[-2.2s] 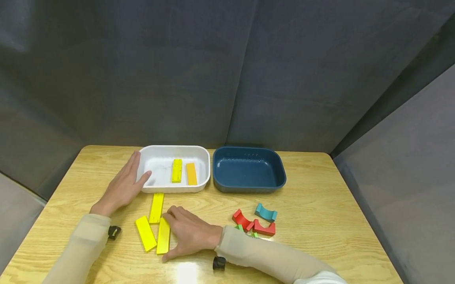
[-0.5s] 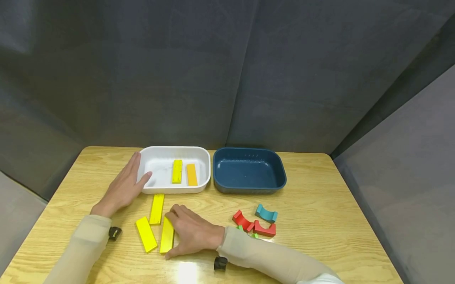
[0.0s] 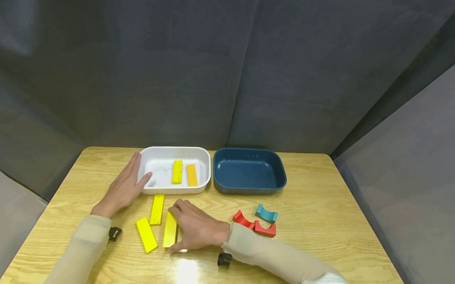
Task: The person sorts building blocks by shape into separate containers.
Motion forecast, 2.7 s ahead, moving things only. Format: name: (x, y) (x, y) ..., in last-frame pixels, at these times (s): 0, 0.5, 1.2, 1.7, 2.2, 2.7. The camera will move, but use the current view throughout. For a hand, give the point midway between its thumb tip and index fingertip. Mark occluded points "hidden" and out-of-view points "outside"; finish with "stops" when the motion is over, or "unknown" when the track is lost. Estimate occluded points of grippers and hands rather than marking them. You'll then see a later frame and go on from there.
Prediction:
yellow rectangular block: (170, 230) (170, 225) (170, 216) (170, 208) (171, 195) (170, 182)
right hand: (177, 230) (178, 225) (179, 216) (178, 207) (178, 196) (178, 183)

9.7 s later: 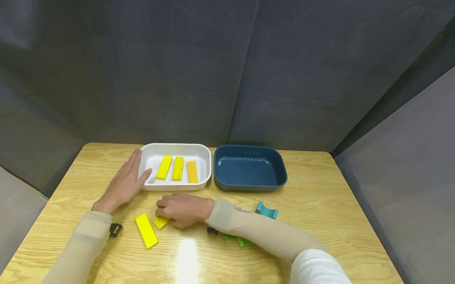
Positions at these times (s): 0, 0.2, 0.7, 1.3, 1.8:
yellow rectangular block: (166, 216) (169, 217) (175, 218) (177, 211) (179, 198)
right hand: (174, 215) (176, 216) (182, 216) (183, 211) (183, 198)

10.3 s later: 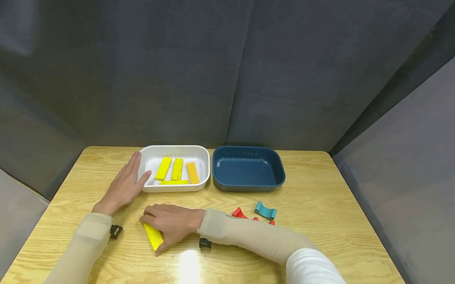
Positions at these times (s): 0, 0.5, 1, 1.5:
yellow rectangular block: (154, 235) (159, 230) (165, 218) (171, 201)
right hand: (156, 235) (162, 230) (169, 218) (174, 202)

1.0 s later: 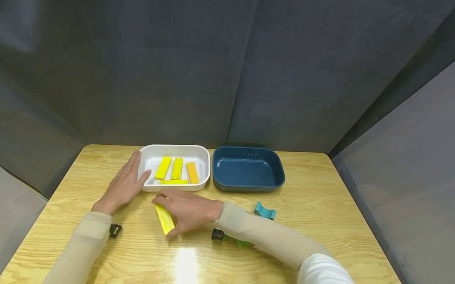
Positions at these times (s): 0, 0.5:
yellow rectangular block: (165, 218) (171, 201)
right hand: (169, 218) (174, 202)

